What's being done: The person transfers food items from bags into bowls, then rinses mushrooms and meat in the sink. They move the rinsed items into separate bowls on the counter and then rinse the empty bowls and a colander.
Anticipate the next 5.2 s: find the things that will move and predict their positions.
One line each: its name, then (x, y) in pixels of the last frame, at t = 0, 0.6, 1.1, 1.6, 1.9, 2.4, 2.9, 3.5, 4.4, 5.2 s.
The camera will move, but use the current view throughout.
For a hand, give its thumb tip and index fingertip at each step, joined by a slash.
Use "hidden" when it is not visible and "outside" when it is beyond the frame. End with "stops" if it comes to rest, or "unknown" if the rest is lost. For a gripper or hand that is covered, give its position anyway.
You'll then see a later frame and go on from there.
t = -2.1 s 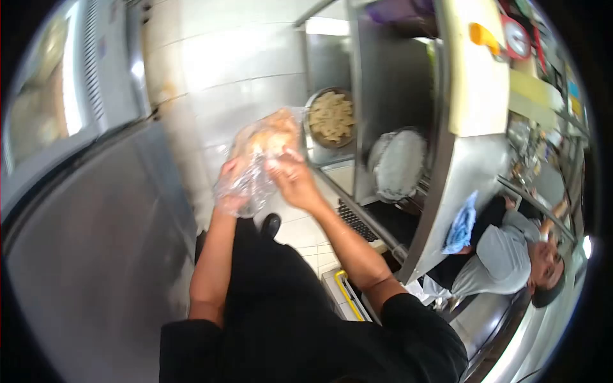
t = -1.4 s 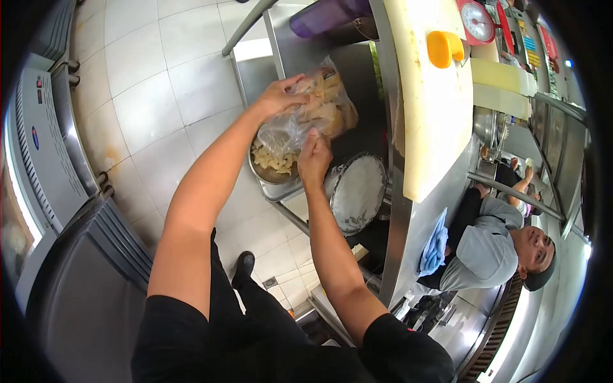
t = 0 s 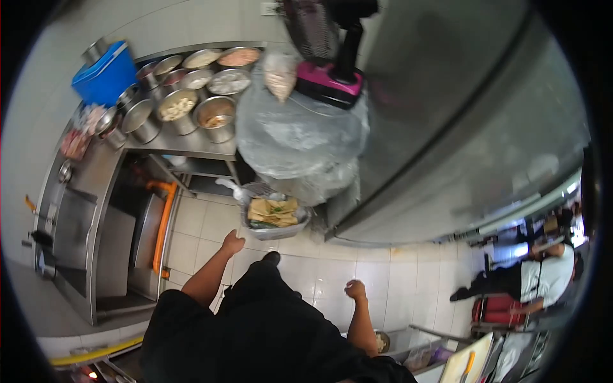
wide steel pot: (178, 109) (178, 109) (178, 109) (186, 113) (195, 119) (209, 114) stops
steel pot of pale food: (142, 121) (142, 121) (142, 121) (142, 119) (144, 104) stops
left hand: (244, 239)/(235, 229) (167, 232)/(157, 233) (130, 194)/(130, 197) (124, 128)/(131, 131) (131, 113)/(136, 114) (123, 158)/(132, 155) (109, 188)/(117, 184) (103, 133)/(111, 115) outside (120, 111)/(130, 103)
right hand: (343, 289)/(346, 285) (187, 158)/(188, 153) (182, 116)/(184, 121) (173, 118)/(176, 119) (176, 118)/(179, 122) (149, 114)/(153, 117) (136, 140)/(150, 131) unknown

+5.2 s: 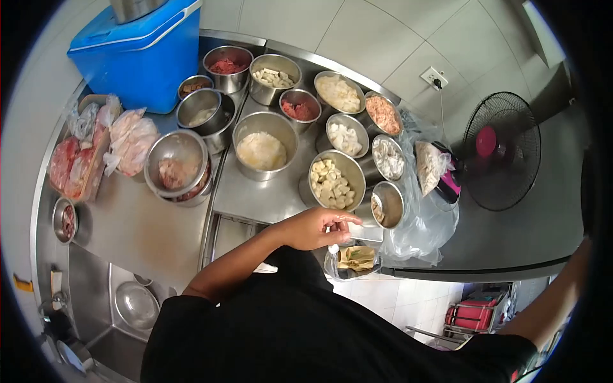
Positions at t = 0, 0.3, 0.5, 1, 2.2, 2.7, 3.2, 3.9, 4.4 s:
stack of steel canisters: hidden (512, 299) (350, 270) (302, 225) (300, 212) (298, 210) (296, 213) (295, 210) (287, 225)
steel canister: hidden hidden (319, 262) (292, 231) (290, 219) (290, 214) (289, 215) (289, 214) (277, 224)
left hand: (347, 238)/(361, 222) (307, 268)/(301, 222) (303, 271)/(270, 206) (299, 243)/(273, 206) (292, 235)/(272, 191) (298, 234)/(270, 192) (294, 236)/(267, 189) (297, 235)/(270, 194) (291, 245)/(262, 194)
right hand: (439, 116)/(451, 89) (520, 205)/(527, 184) (354, 251)/(359, 240) (310, 249)/(315, 236) (303, 239)/(313, 224) (299, 231)/(310, 222) (297, 238)/(312, 218) (290, 237)/(308, 223) (300, 233)/(313, 223)

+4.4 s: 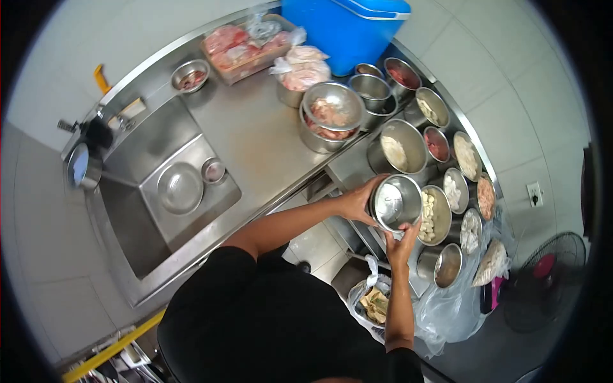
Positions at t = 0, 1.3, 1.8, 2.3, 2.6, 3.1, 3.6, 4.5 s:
steel canister: (380, 204) (362, 185) (321, 160) (175, 139) (204, 138) (230, 114) (233, 90) (232, 92)
small steel cup: hidden hidden hidden hidden hidden hidden (385, 5) (399, 222)
medium steel pot: hidden hidden hidden hidden hidden outside (384, 12) (393, 210)
large steel pot: outside outside outside outside outside outside (380, 22) (371, 194)
left hand: (377, 229)/(387, 174) (371, 200)/(364, 184) (335, 183)/(318, 175) (166, 154)/(193, 140) (193, 142)/(194, 148) (229, 119)/(216, 119) (242, 86)/(231, 72) (361, 180)/(355, 182)

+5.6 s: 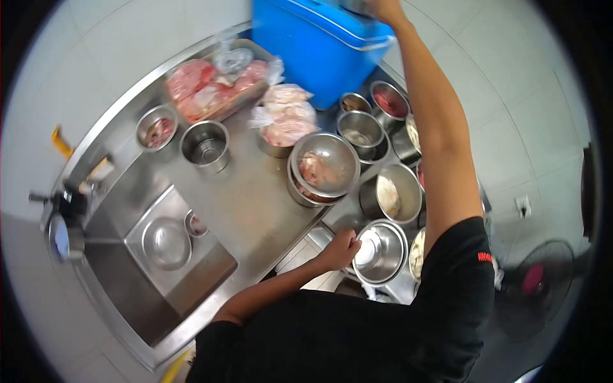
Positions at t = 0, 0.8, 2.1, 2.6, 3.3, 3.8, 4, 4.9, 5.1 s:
wide steel pot: (419, 255) (419, 255) (419, 255) (419, 255) (418, 246) (450, 301) (397, 318) (197, 258) (201, 262)
small steel cup: (358, 6) outside stops
medium steel pot: (381, 252) (382, 252) (226, 59) (224, 65) stops
large steel pot: (379, 252) (398, 263) (383, 262) (380, 271) (373, 303) (395, 285) hidden hidden hidden
sliced white mushrooms: (418, 256) (418, 256) (418, 256) (418, 256) (414, 250) (445, 304) (388, 323) (189, 262) (192, 265)
left hand: (360, 240)/(350, 242) (356, 254)/(360, 259) (197, 70)/(200, 63) (349, 260)/(347, 258) (344, 292)/(345, 279) (373, 272)/(370, 269) (303, 279)/(304, 277) (111, 211)/(111, 209) (168, 261)/(169, 267)
right hand: outside (363, 272)/(367, 270) (369, 291)/(372, 285) (364, 298)/(361, 291) (434, 260)/(436, 260) (465, 315)/(473, 301) (424, 327)/(432, 313) (221, 265)/(222, 258) (226, 271)/(226, 259)

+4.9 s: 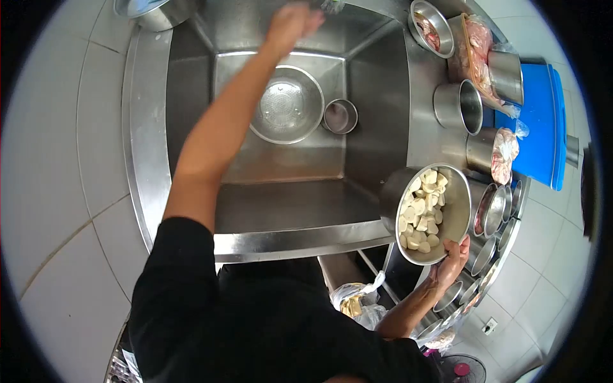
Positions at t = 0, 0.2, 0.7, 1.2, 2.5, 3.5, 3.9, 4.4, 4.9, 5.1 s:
wide steel pot: (429, 213) (430, 220) (430, 226) (422, 220) (407, 195) (325, 65) (317, 52) (314, 57) (312, 57) (316, 61)
steel colander: (284, 104) (282, 105) (326, 75) (354, 60) (253, 89) (312, 74) (311, 67) (307, 66) (290, 68) (293, 73)
sliced white mushrooms: (422, 211) (423, 217) (423, 223) (415, 217) (396, 188) (317, 70) (308, 58) (309, 62) (309, 57) (314, 60)
left hand: (307, 20)/(290, 14) (261, 119)/(248, 123) (292, 56)/(291, 51) (305, 41)/(305, 40) (203, 60)/(208, 25) (275, 92)/(278, 78) (272, 84)/(273, 67) (264, 87)/(265, 74) (250, 93)/(252, 83) (252, 96)/(251, 91)
right hand: (448, 242)/(457, 239) (445, 248)/(455, 240) (446, 253)/(453, 253) (443, 246)/(449, 253) (438, 216)/(444, 226) (306, 39)/(317, 39) (322, 66)/(322, 52) (350, 58)/(356, 53) (340, 65)/(341, 60) (350, 70)/(350, 67)

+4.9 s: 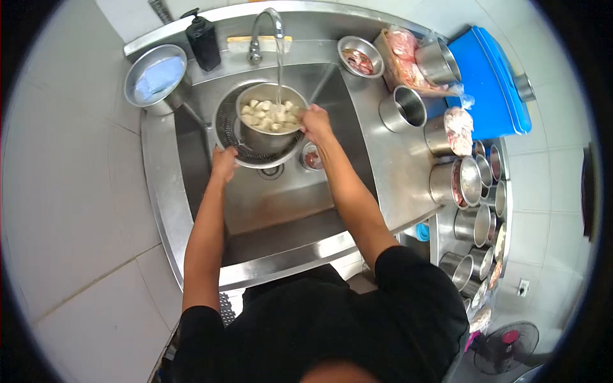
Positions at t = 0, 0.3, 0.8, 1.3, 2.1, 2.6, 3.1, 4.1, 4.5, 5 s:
wide steel pot: (271, 115) (273, 118) (279, 116) (268, 123) (330, 75) (351, 77) (418, 140) (431, 180) (431, 180) hidden
steel colander: (258, 127) (261, 130) (255, 125) (254, 137) (302, 111) (290, 96) (278, 94) (298, 117) (439, 142) (440, 158)
sliced white mushrooms: (271, 115) (274, 117) (266, 119) (268, 119) (303, 118) (294, 103) (283, 103) (299, 128) (434, 149) (436, 165)
left hand: (235, 152)/(236, 144) (238, 154)/(236, 150) (236, 157)/(235, 144) (236, 161)/(231, 153) (276, 132)/(274, 122) (266, 123)/(266, 115) (254, 125)/(252, 119) (246, 122)/(253, 126) (286, 61)/(289, 69) (305, 107)/(304, 106)
right hand: (290, 115)/(290, 111) (295, 116)/(294, 114) (287, 119)/(291, 118) (292, 117)/(294, 115) (316, 83)/(315, 77) (358, 76)/(358, 74) (423, 162)/(425, 162) (339, 135)/(332, 135) (456, 179)/(444, 178) (462, 190)/(439, 190)

